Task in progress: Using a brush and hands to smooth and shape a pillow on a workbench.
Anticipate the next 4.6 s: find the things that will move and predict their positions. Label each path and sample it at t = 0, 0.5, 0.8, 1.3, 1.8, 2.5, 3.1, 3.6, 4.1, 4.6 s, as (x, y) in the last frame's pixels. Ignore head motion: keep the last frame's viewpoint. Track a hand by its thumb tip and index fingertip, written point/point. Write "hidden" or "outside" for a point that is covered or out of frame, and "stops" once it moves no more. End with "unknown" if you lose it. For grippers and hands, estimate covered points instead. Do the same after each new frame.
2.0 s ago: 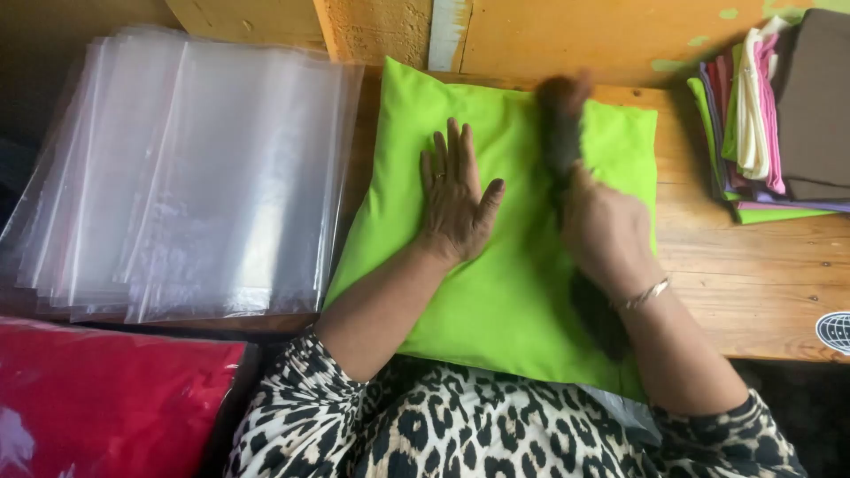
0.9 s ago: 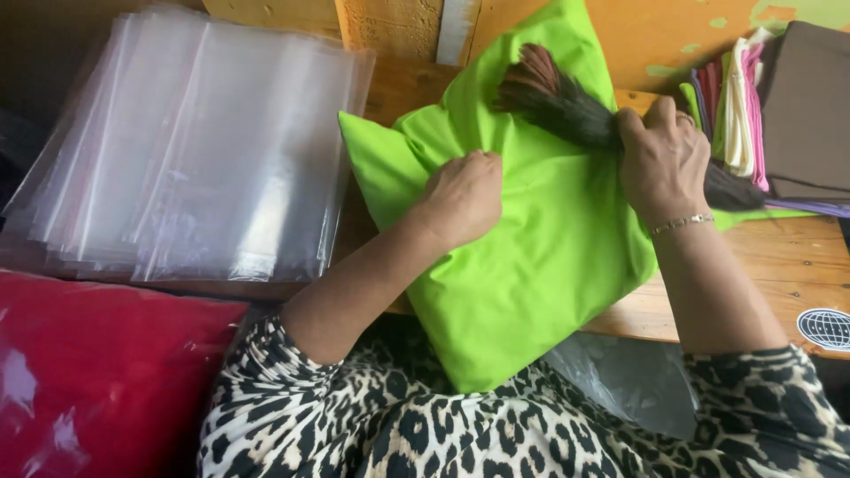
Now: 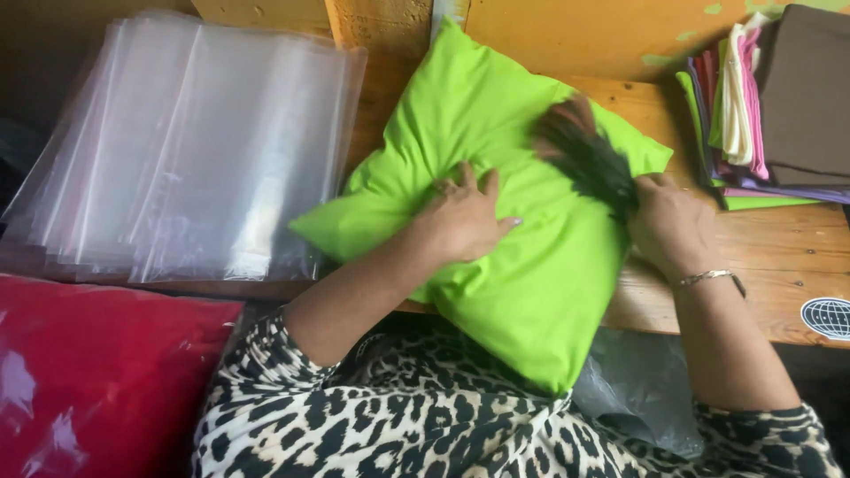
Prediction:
lime green pillow: (502, 210) (525, 209) (526, 208) (516, 207) (524, 206) (526, 210) (525, 210) (522, 210) stops
dark feather duster brush: (622, 189) (642, 174) (609, 197) (612, 166) (504, 169) (529, 209) (538, 213) (543, 213) (699, 208) (638, 188)
left hand: (519, 215)/(492, 165) (524, 249)/(501, 166) (534, 204)/(513, 165) (509, 170)/(495, 125) (510, 176)/(472, 103) (502, 173)/(474, 109) (520, 173)/(490, 125) (505, 162)/(476, 110) (508, 164)/(480, 119) (491, 161)/(450, 102)
right hand: (631, 208)/(637, 202) (622, 186)/(654, 174) (590, 177)/(614, 134) (618, 157)/(621, 159) (516, 191)/(510, 184) (549, 237)/(530, 203) (524, 257)/(531, 211) (573, 301)/(589, 253) (714, 259)/(712, 244) (668, 234)/(667, 228)

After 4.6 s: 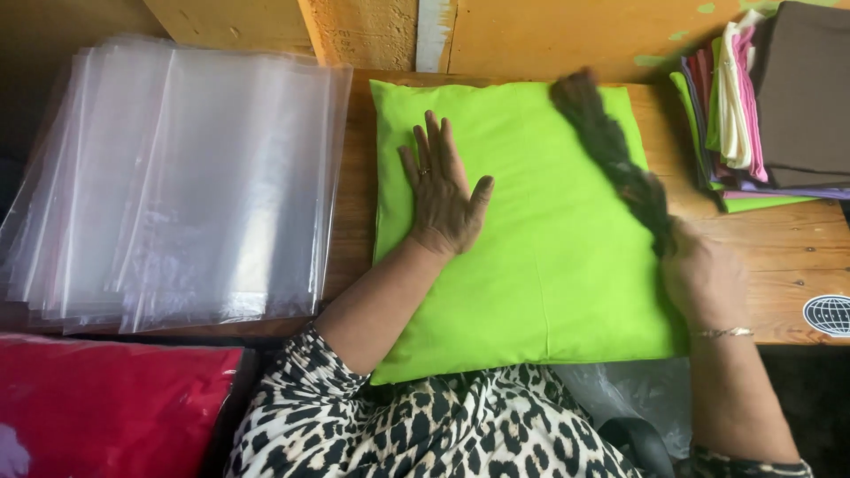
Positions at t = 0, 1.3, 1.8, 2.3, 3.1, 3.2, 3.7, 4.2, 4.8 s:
lime green pillow: (521, 223) (518, 230) (519, 241) stops
dark feather duster brush: (637, 193) (630, 210) (600, 89) (639, 188) (662, 190) (684, 194) (658, 214) (516, 242) (510, 237)
left hand: (489, 181)/(443, 120) (492, 194)/(474, 174) (542, 228)/(507, 218) (525, 229)/(494, 169) (520, 230)/(485, 163) (510, 227)/(468, 155) (516, 226)/(480, 170) (497, 227)/(445, 152) (505, 222)/(452, 152)
right hand: (670, 240)/(668, 232) (684, 292)/(679, 263) (625, 136)/(644, 128) (678, 249)/(662, 203) (696, 247)/(684, 232) (705, 241)/(704, 247) (690, 291)/(684, 283) (566, 324)/(552, 272) (572, 304)/(562, 260)

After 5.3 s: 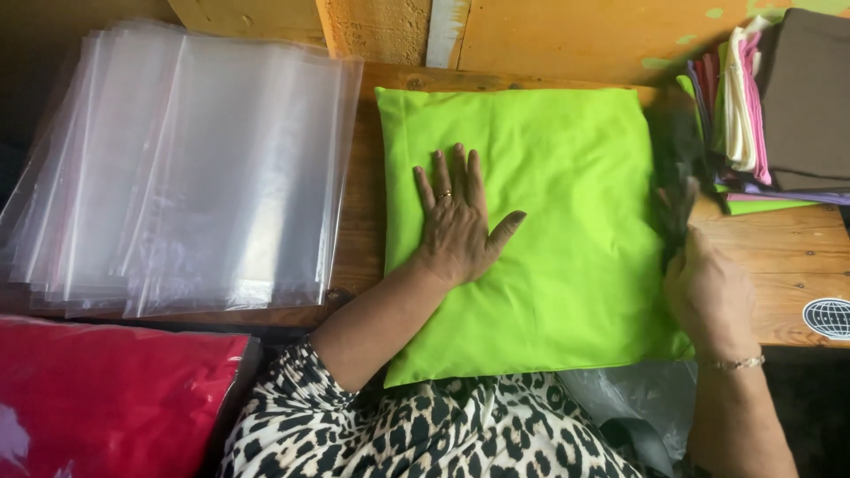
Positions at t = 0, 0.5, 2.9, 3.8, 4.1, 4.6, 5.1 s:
lime green pillow: (531, 232) (528, 232) (554, 232) (543, 232) stops
dark feather duster brush: (683, 199) (661, 230) (819, 187) (554, 172) (480, 212) (503, 203) (673, 209)
left hand: (518, 215)/(472, 149) (518, 210)/(479, 156) (523, 242)/(498, 195) (535, 259)/(510, 202) (540, 262)/(519, 217) (533, 260)/(507, 202) (536, 252)/(507, 189)
right hand: (684, 256)/(680, 244) (681, 306)/(683, 282) (760, 288)/(768, 287) (599, 203)/(581, 181) (540, 232)/(522, 211) (562, 235)/(543, 209) (642, 265)/(676, 228)

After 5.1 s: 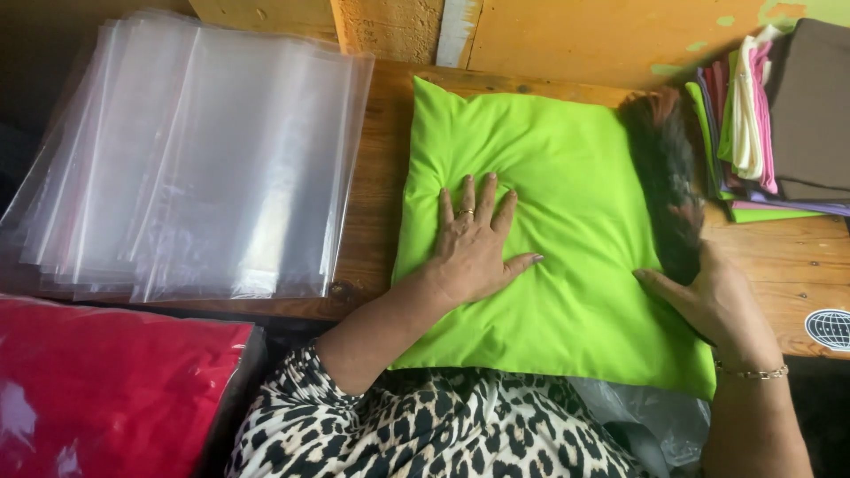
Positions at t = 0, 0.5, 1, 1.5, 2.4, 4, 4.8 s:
lime green pillow: (547, 236) (546, 200) (543, 200) (539, 206) (539, 209) (540, 215) (536, 220)
dark feather duster brush: (677, 212) (596, 103) (663, 183) (541, 228) (687, 220) (622, 230) (697, 149)
left hand: (540, 253)/(512, 190) (566, 259)/(551, 235) (504, 231)/(493, 175) (512, 250)/(470, 203) (526, 246)/(479, 234) (520, 183)/(497, 132) (489, 195)/(484, 208)
right hand: (645, 268)/(680, 232) (619, 139)/(631, 128) (687, 232)/(677, 207) (608, 283)/(593, 260) (696, 258)/(699, 267) (632, 288)/(631, 278) (702, 221)/(718, 198)

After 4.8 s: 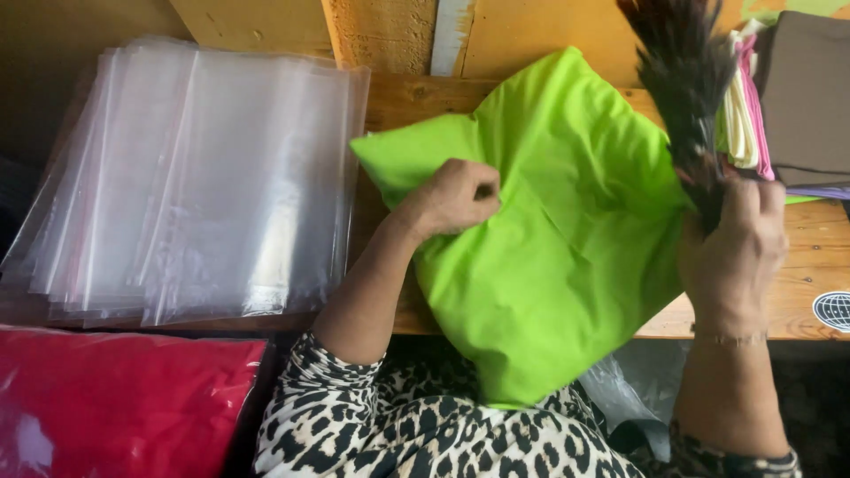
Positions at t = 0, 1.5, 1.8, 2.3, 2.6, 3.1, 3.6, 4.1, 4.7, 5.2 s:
lime green pillow: (542, 223) (543, 198) (547, 200) (552, 202) (546, 199) stops
dark feather duster brush: (696, 146) (588, 153) (695, 182) (538, 186) (629, 163) (665, 171) (598, 208) (536, 251) (529, 232) (646, 134)
left hand: (495, 201)/(490, 214) (530, 207)/(498, 199) (542, 213)/(532, 159) (531, 219)/(515, 175) (546, 201)/(519, 129) (540, 208)/(528, 142) (528, 202)/(510, 134) (531, 204)/(506, 134) (539, 217)/(524, 160) (540, 217)/(522, 157)
right hand: (706, 215)/(720, 192) (617, 213)/(610, 182) (692, 217)/(685, 189) (574, 228)/(563, 189) (631, 186)/(639, 162) (677, 206)/(675, 188) (627, 262)/(617, 217) (581, 323)/(573, 266) (593, 284)/(578, 243) (646, 169)/(642, 159)

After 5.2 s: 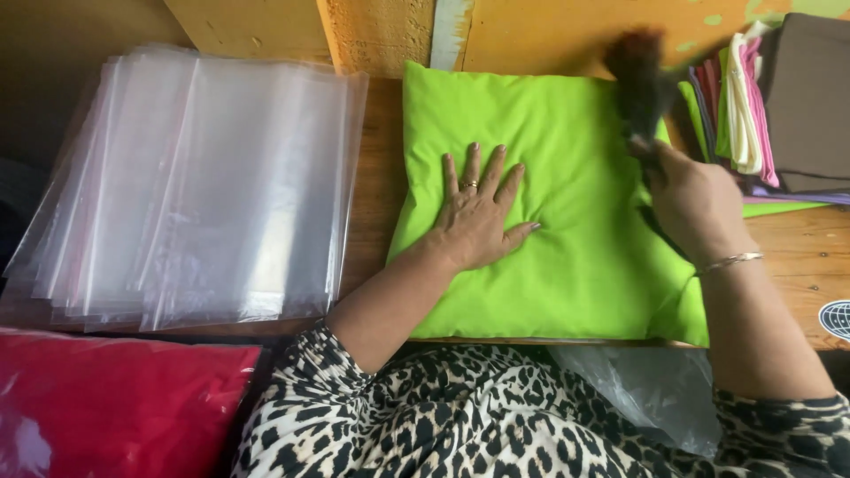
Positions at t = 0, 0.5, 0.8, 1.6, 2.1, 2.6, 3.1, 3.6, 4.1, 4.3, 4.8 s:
lime green pillow: (539, 206) (543, 208) (546, 213) (538, 218) (557, 199) (567, 211) (561, 221) (561, 221) (565, 217) (553, 234) (571, 210)
dark feather duster brush: (645, 143) (652, 148) (540, 229) (656, 168) (563, 166) (683, 184) (652, 183) (635, 163) (622, 209) (668, 199) (557, 156)
left hand: (537, 227)/(520, 166) (533, 226)/(520, 169) (538, 228)/(518, 175) (533, 276)/(498, 205) (579, 255)/(570, 198) (539, 224)/(505, 182) (530, 190)/(498, 139) (517, 199)/(494, 154) (514, 202)/(479, 172) (525, 215)/(471, 205) (561, 250)/(534, 214)
right hand: (646, 179)/(642, 169) (661, 176)/(655, 163) (578, 252)/(576, 225) (707, 211)/(693, 190) (576, 197)/(583, 173) (687, 228)/(688, 198) (682, 229)/(668, 208) (660, 195)/(648, 172) (650, 247)/(643, 222) (685, 236)/(676, 214) (583, 190)/(582, 177)

